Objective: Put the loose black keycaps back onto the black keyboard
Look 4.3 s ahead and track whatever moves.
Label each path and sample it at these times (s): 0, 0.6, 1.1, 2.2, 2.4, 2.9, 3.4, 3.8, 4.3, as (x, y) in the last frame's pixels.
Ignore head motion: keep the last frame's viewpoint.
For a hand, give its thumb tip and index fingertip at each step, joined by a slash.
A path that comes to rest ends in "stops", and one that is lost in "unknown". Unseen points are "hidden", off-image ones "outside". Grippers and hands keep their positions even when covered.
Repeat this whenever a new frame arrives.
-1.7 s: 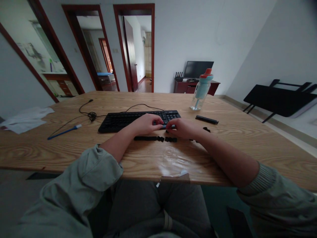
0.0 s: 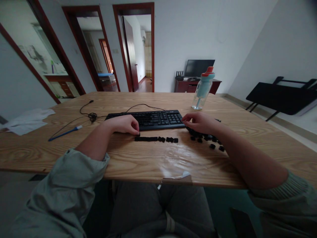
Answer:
black keycap: hidden (188, 128) (188, 127) (167, 124) (167, 126) (158, 119) (145, 114) (136, 110) (142, 111)
left hand: (138, 134)/(136, 134) (141, 126)/(140, 126) (147, 124)/(146, 124) (168, 130)/(164, 124) (167, 131)/(167, 125) (162, 123)/(157, 120) (149, 116)/(143, 114) (139, 113)/(135, 111) (142, 112)/(142, 113)
right hand: (184, 123)/(182, 124) (191, 121)/(190, 122) (186, 128)/(187, 129) (168, 125)/(169, 130) (169, 126)/(169, 131) (180, 111)/(178, 111) (181, 114)/(180, 114) (181, 119)/(179, 117) (180, 119)/(177, 119)

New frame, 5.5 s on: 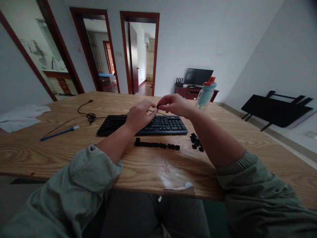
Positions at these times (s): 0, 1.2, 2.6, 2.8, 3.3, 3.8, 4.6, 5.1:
black keycap: (158, 106) (180, 118) (181, 118) (180, 117) hidden hidden hidden hidden
black keycap: hidden hidden hidden hidden hidden (194, 135) (179, 135) (174, 133)
left hand: (156, 110)/(154, 108) (143, 111)/(142, 111) (145, 112)/(146, 112) (144, 112)/(145, 112) (147, 115)/(146, 115) (153, 119)/(154, 117) (176, 138)/(180, 131) (172, 136)/(175, 134)
right hand: (159, 108)/(159, 107) (179, 119)/(179, 119) (177, 119)/(179, 121) (178, 118)/(179, 120) (181, 118)/(181, 117) (196, 142)/(196, 136) (178, 137)/(177, 139) (175, 134)/(170, 136)

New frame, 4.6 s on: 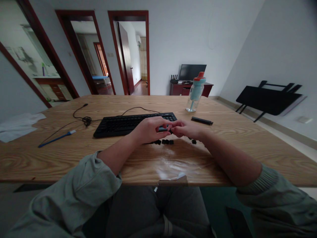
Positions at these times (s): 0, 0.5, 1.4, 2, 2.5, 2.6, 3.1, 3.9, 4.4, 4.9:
black keycap: (171, 130) (167, 129) (146, 130) (138, 138) stops
black keycap: hidden hidden hidden hidden (184, 133) (184, 133) (184, 132) (168, 131) (162, 131) (146, 120)
left hand: (169, 133)/(172, 126) (165, 132)/(167, 130) (146, 130)/(146, 131) (138, 137)/(136, 138) (141, 130)/(139, 132) (143, 127)/(142, 129) (146, 126)/(146, 128) (158, 133)/(159, 127) (162, 135)/(164, 130) (144, 122)/(146, 119)
right hand: (171, 132)/(170, 134) (168, 130)/(164, 132) (167, 133)/(166, 132) (169, 131)/(168, 131) (181, 122)/(182, 123) (183, 125)/(184, 125) (183, 133)/(185, 131) (169, 132)/(170, 130) (163, 130)/(166, 128) (165, 129)/(166, 127)

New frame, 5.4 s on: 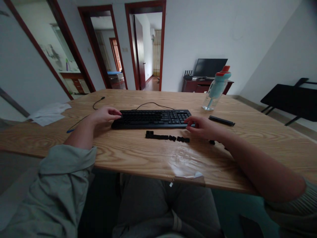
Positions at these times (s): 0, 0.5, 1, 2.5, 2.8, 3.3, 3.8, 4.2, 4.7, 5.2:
black keycap: (121, 116) (122, 117) (150, 117) (176, 112) (177, 115) (175, 119) (151, 119) (151, 121) (151, 122) hidden
left hand: (122, 118)/(122, 116) (121, 120)/(123, 120) (150, 120)/(150, 120) (176, 112)/(171, 112) (179, 116)/(173, 118) (175, 120)/(172, 117) (151, 120)/(151, 119) (150, 123)/(151, 122) stops
right hand: (187, 129)/(185, 125) (187, 131)/(184, 127) (188, 129)/(184, 125) (177, 118)/(177, 117) (180, 120)/(180, 118) (179, 126)/(181, 122) (181, 127)/(180, 124) (180, 128)/(178, 125) stops

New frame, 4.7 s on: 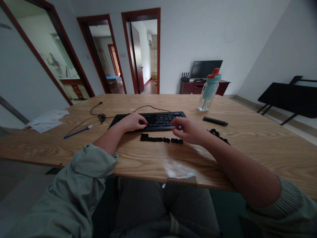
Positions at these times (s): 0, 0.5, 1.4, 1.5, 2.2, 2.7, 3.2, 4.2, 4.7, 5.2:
long black bar-shaped tool: (215, 121) (215, 121) (215, 121) (215, 121) (215, 121) (215, 121) (215, 121) (146, 108) (150, 111) (152, 108)
left hand: (146, 126)/(148, 126) (146, 127)/(147, 127) (146, 126)/(147, 128) (146, 126)/(147, 128) (145, 127)/(146, 128) (145, 129)/(145, 126) (144, 124)/(143, 123) (145, 117)/(144, 118) (145, 125)/(144, 123) (145, 126)/(146, 126)
right hand: (174, 130)/(172, 129) (173, 131)/(171, 130) (176, 128)/(174, 128) (176, 128)/(175, 127) (181, 123)/(180, 124) (179, 124)/(179, 125) (200, 111)/(199, 111) (146, 106)/(151, 110) (148, 110)/(153, 115) (148, 108)/(152, 112)

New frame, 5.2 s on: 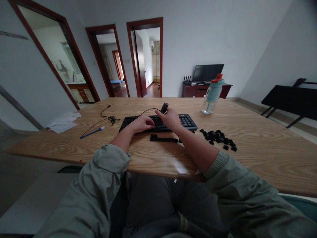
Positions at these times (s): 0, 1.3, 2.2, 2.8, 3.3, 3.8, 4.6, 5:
long black bar-shaped tool: (163, 111) (167, 122) (167, 119) (168, 115) (168, 117) (164, 119) (166, 119) (168, 118)
left hand: (153, 128)/(154, 127) (153, 128)/(152, 128) (154, 126)/(154, 125) (154, 121)/(154, 122) (154, 122)/(154, 124) (155, 126)/(155, 118) (154, 127)/(155, 122) (155, 127)/(155, 122)
right hand: (156, 111)/(160, 114) (160, 124)/(163, 124) (161, 122)/(162, 122) (162, 118)/(162, 117) (162, 116)/(164, 120) (161, 116)/(160, 116) (160, 117)/(161, 122) (162, 116)/(163, 123)

